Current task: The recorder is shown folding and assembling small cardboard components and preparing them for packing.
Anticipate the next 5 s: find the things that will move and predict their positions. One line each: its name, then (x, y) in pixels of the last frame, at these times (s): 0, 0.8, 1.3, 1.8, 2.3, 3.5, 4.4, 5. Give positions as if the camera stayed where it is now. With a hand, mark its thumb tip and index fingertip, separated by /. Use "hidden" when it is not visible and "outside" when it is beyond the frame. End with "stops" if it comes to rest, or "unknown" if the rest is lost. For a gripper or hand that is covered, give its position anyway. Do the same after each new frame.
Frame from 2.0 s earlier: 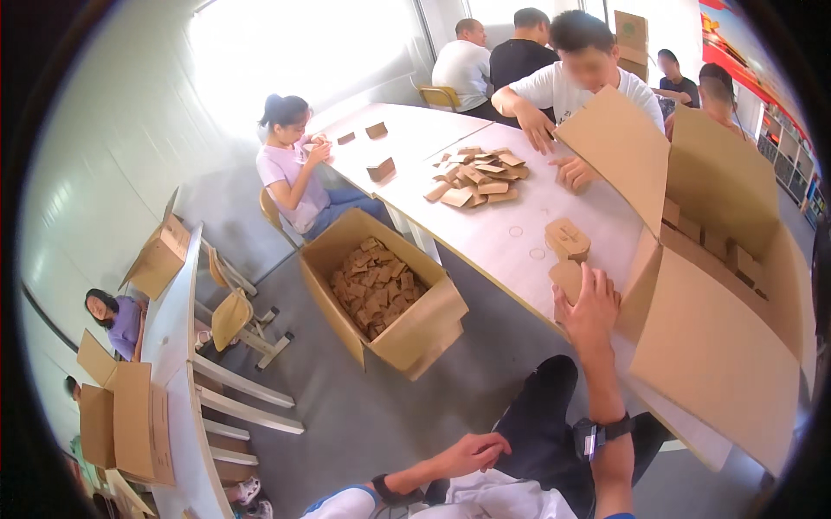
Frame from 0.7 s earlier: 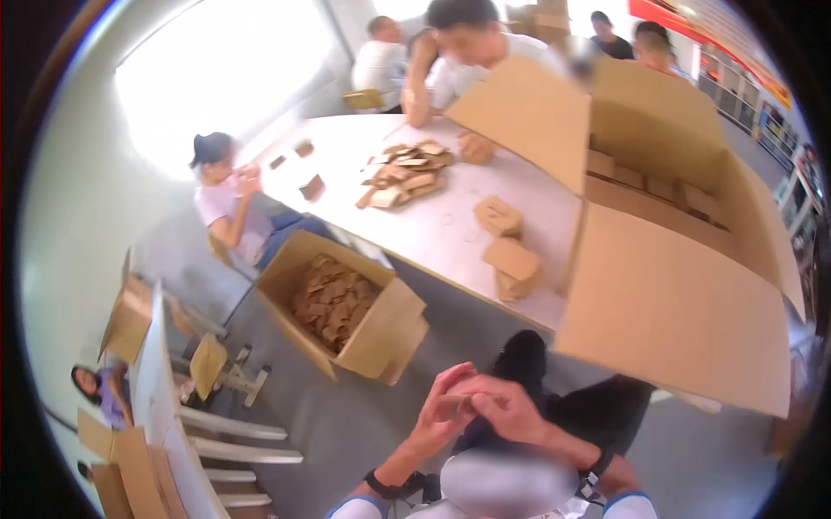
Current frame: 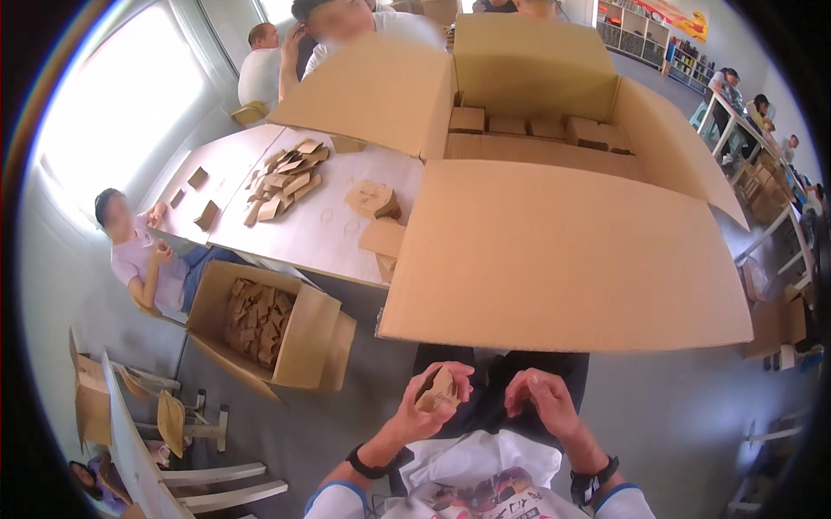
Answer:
small brown cardboard blank: (438, 389) (456, 380) (450, 409) (455, 397) (433, 385) hidden hidden (461, 411)
left hand: (456, 406)/(468, 368) (470, 391)/(459, 357) (426, 377)/(479, 396) (422, 381)/(481, 384) (416, 396)/(437, 378) (401, 369)/(432, 363) (450, 408)/(462, 408) (452, 394)/(455, 390)
right hand: (533, 375)/(511, 396) (469, 384)/(474, 382) (461, 399)/(460, 385) (458, 407)/(460, 388) (438, 402)/(452, 391) (429, 402)/(439, 392) (464, 422)/(461, 418) (470, 394)/(472, 390)

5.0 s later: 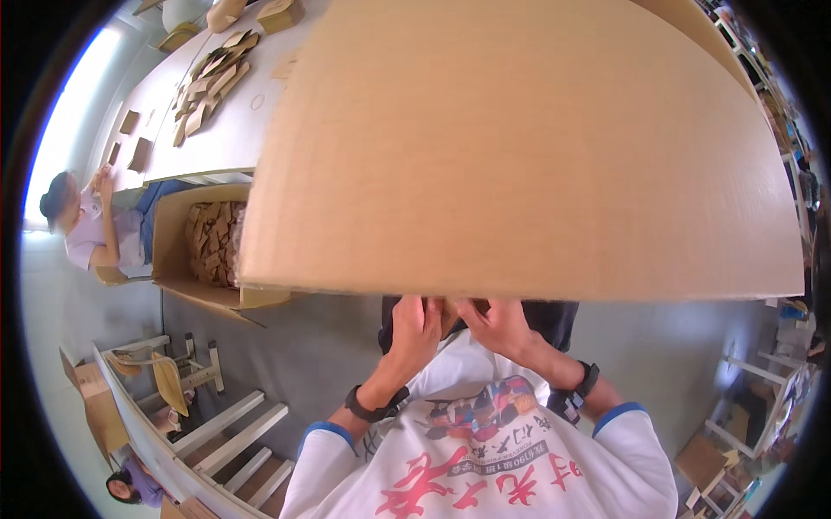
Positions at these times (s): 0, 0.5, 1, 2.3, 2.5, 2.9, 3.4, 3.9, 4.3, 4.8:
small brown cardboard blank: (448, 314) (463, 385) (463, 385) hidden hidden hidden (309, 380) hidden hidden hidden
left hand: (435, 293)/(438, 288) (453, 375)/(453, 369) (446, 366)/(445, 365) (429, 355)/(426, 359) (432, 357)/(430, 361) (423, 359)/(428, 353) (386, 342)/(404, 331) (378, 338)/(398, 335) (418, 327)/(437, 329) (415, 332)/(433, 333)
right hand: (457, 294)/(459, 288) (474, 372)/(478, 365) (468, 379)/(465, 370) (437, 366)/(448, 360) (439, 371)/(449, 361) (448, 382)/(451, 378) (327, 382)/(319, 357) (272, 279)/(270, 265) (326, 126)/(339, 102) (334, 129)/(343, 100)

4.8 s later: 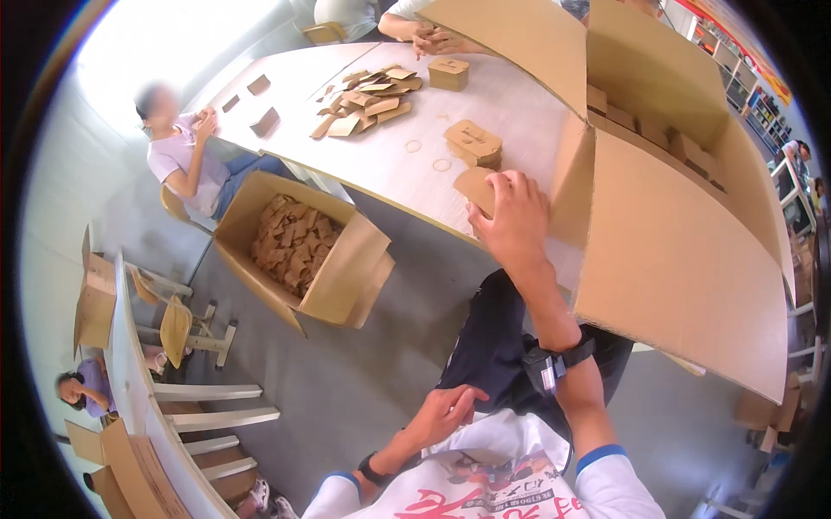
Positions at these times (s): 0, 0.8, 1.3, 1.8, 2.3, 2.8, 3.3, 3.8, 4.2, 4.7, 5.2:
small brown cardboard blank: (478, 188) (477, 189) (478, 186) (449, 257) (493, 374) (501, 366) (517, 361) (510, 368) (500, 365) (489, 362) (498, 374)
left hand: (472, 392)/(483, 399) (478, 390)/(488, 401) (478, 394)/(486, 402) (435, 352)/(433, 331) (494, 364)/(508, 355) (516, 368)/(508, 355) (517, 370)/(521, 348) (503, 351)/(517, 374) (458, 341)/(470, 324) (447, 339)/(480, 337) (458, 348)/(488, 358)
right hand: (478, 203)/(495, 183) (480, 197)/(499, 171) (478, 202)/(495, 177) (462, 283)/(466, 254) (498, 381)/(485, 381) (555, 369)/(547, 366) (504, 373)/(513, 369) (505, 371)/(499, 365) (498, 372)/(514, 356) (495, 381)/(512, 372) (500, 387)/(513, 380)

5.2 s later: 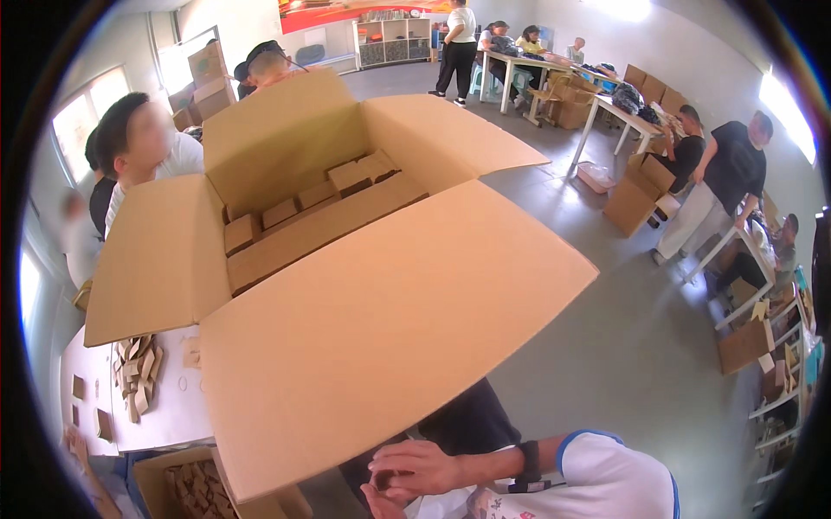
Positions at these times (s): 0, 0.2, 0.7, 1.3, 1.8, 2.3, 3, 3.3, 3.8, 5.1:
small brown cardboard blank: (384, 480) (388, 489) (413, 482) (413, 471) (435, 496) (454, 513) (460, 512) (353, 494) hidden hidden
left hand: (347, 487)/(378, 468) (345, 484)/(386, 469) (379, 477)/(411, 463) (389, 469)/(398, 456) (417, 496)/(411, 489) (427, 509)/(431, 510) (433, 500)/(441, 502) (360, 513)/(380, 507) outside/(373, 514) (364, 491)/(375, 492)
right hand: (390, 491)/(390, 479) (399, 482)/(388, 471) (413, 483)/(412, 475) (409, 474)/(408, 464) (436, 480)/(429, 477) (455, 506)/(448, 505) (462, 510)/(466, 501) (360, 490)/(371, 475) (231, 508)/(237, 499) (374, 429)/(370, 418)

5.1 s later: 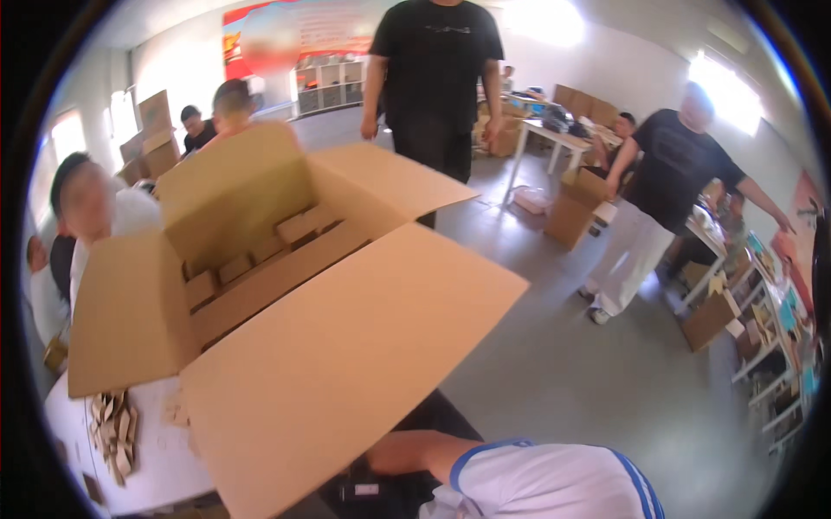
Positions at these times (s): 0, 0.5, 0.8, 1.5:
right hand: (352, 469)/(345, 459) (273, 474)/(266, 463) (268, 478)/(261, 467) outside/(272, 512)

